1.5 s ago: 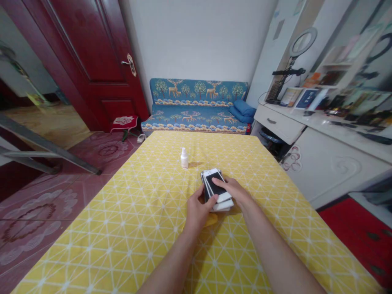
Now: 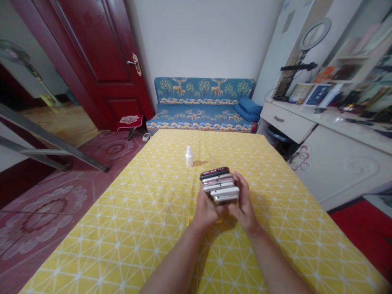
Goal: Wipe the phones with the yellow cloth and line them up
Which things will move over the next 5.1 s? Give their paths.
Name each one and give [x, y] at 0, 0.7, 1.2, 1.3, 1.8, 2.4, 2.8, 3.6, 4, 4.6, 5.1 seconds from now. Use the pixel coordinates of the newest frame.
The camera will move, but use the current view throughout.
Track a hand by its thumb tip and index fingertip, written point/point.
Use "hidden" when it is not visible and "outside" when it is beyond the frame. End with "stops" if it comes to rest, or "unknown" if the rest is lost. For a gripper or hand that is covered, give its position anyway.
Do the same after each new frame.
small white phone: [225, 195] [145, 171] [138, 175] [140, 175] [144, 171] [140, 170] [137, 172] [138, 172] [139, 174] [202, 190] [215, 195]
stack of phones: [217, 181] [155, 183] [142, 184] [139, 184] stops
yellow cloth: [190, 220] [190, 220] [190, 220] [190, 220] [190, 220] [190, 220] [202, 219] [208, 204] [226, 200] [232, 189] [229, 183]
left hand: [232, 203]/[224, 183] [152, 178]/[151, 181] [138, 179]/[136, 178] [137, 177]/[133, 171] [152, 180]/[138, 161] [148, 182]/[135, 161] [147, 176]/[130, 167] [143, 176]/[129, 163] [143, 182]/[130, 178] [209, 189]/[207, 186] [209, 194]/[216, 189]
right hand: [230, 201]/[236, 174] [224, 187]/[226, 177] [221, 189]/[220, 186] [221, 189]/[219, 187] [221, 190]/[220, 187] [219, 193]/[217, 189] [200, 238]/[195, 205] [207, 204]/[204, 204] [227, 186]/[228, 190] [237, 183]/[237, 182] [231, 185]/[226, 182]

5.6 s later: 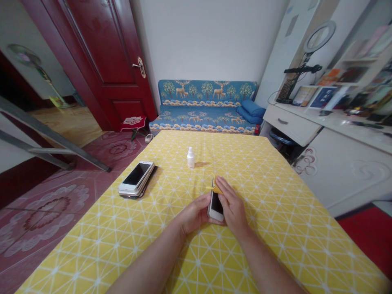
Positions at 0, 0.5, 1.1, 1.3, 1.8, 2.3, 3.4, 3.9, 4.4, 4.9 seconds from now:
small white phone: [216, 205] [207, 201] [202, 187] [209, 189] [217, 212] [214, 196] [193, 187] [203, 188] [203, 201] [180, 181]
yellow cloth: [217, 187] [206, 193] [209, 195] [209, 194] [213, 193] [222, 186] [201, 199] [192, 201] [200, 194] [200, 198]
left hand: [212, 197]/[221, 198] [211, 195]/[214, 192] [198, 185]/[207, 186] [204, 190]/[209, 190] [213, 203]/[215, 208] [209, 197]/[214, 193] [197, 187]/[196, 178] [200, 192]/[213, 188] [203, 191]/[213, 183] [173, 178]/[181, 171]
right hand: [221, 194]/[216, 179] [213, 204]/[204, 192] [215, 208]/[202, 200] [214, 206]/[203, 197] [220, 196]/[213, 186] [225, 191]/[220, 187] [211, 206]/[201, 193] [191, 218]/[190, 193] [203, 201]/[206, 180] [203, 208]/[199, 196]

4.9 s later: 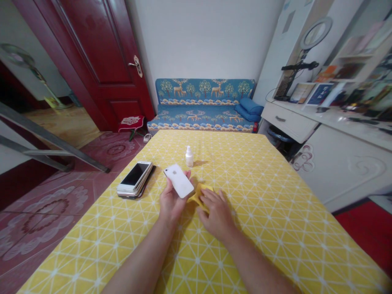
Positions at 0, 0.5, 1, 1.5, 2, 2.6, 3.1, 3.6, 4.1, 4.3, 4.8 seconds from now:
small white phone: [179, 180] [200, 185] [234, 168] [236, 162] stops
medium white phone: [135, 176] [135, 176] [135, 176] [135, 176] [135, 176] [135, 176] [138, 174] [131, 174] [195, 183] [197, 184] [204, 189]
yellow cloth: [199, 196] [199, 203] [209, 200] [211, 202] [211, 202] [193, 199] [196, 201] [196, 201] [199, 198] [215, 187] [200, 193]
left hand: [171, 177]/[179, 170] [201, 190]/[189, 169] [215, 201]/[218, 191] [212, 197]/[215, 193] [212, 197]/[214, 193] [181, 181]/[184, 175] [143, 181]/[130, 172] [137, 175]/[119, 174] [187, 185]/[186, 178] [196, 190]/[196, 187] [195, 187]/[203, 186]
right hand: [202, 206]/[198, 195] [207, 201]/[202, 192] [236, 175]/[234, 173] [239, 166]/[240, 164] [235, 166]/[245, 165] [195, 212]/[195, 194] [195, 211]/[195, 194] [195, 210]/[195, 195] [207, 200]/[199, 202] [223, 187]/[220, 189] [211, 195]/[204, 193]

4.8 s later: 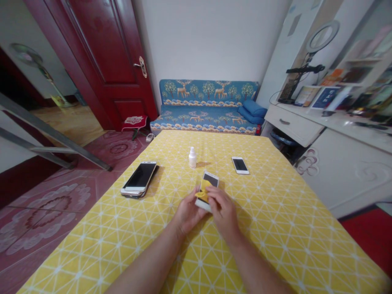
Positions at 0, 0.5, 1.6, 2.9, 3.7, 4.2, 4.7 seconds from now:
medium white phone: [208, 190] [206, 189] [207, 188] [196, 181] [195, 181] [183, 184] hidden
yellow cloth: [203, 194] [201, 191] [192, 202] [202, 192] [198, 194] [186, 204] [188, 202]
left hand: [199, 188]/[206, 187] [199, 190]/[206, 183] [199, 191]/[203, 190] [195, 185]/[192, 173] [193, 187]/[195, 178] [192, 187]/[203, 180] unknown
right hand: [214, 197]/[208, 195] [207, 199]/[201, 184] [201, 206]/[191, 197] [207, 198]/[201, 189] [207, 201]/[200, 190] [197, 206]/[186, 196] [195, 207]/[191, 186]

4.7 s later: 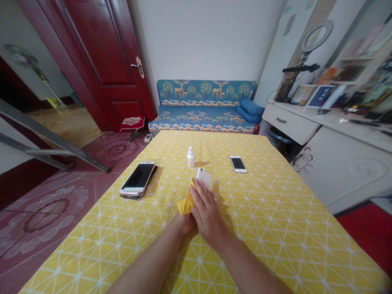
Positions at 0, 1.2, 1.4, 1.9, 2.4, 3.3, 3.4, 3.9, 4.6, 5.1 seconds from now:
medium white phone: hidden [195, 180] [197, 177] [234, 169] [241, 167] [251, 165] stops
large white phone: [138, 177] [138, 177] [138, 177] [138, 177] [138, 177] [138, 177] [138, 177] [140, 174] [195, 173] [207, 180]
yellow cloth: [187, 201] [214, 190] [215, 191] [215, 191] [215, 191] [211, 188] [211, 188] [211, 188] [224, 182] [229, 181]
right hand: [194, 206]/[190, 186] [215, 196]/[214, 179] [203, 200]/[202, 185] [241, 182]/[239, 184] unknown

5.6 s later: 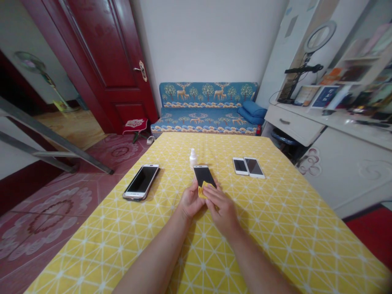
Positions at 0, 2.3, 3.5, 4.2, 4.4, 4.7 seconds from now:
large white phone: [205, 180] [206, 182] [217, 190] [219, 193] [222, 197] [216, 193]
yellow cloth: [203, 190] [201, 192] [231, 186] [231, 183] [235, 184] [237, 184]
left hand: [201, 180]/[211, 177] [201, 181]/[209, 180] [212, 187]/[215, 179] [224, 207]/[218, 180] [225, 212]/[225, 186] [214, 191]/[228, 198]
right hand: [208, 199]/[201, 189] [209, 202]/[201, 192] [234, 188]/[234, 175] [239, 186]/[235, 181] [244, 187]/[236, 186] [245, 185]/[238, 184]

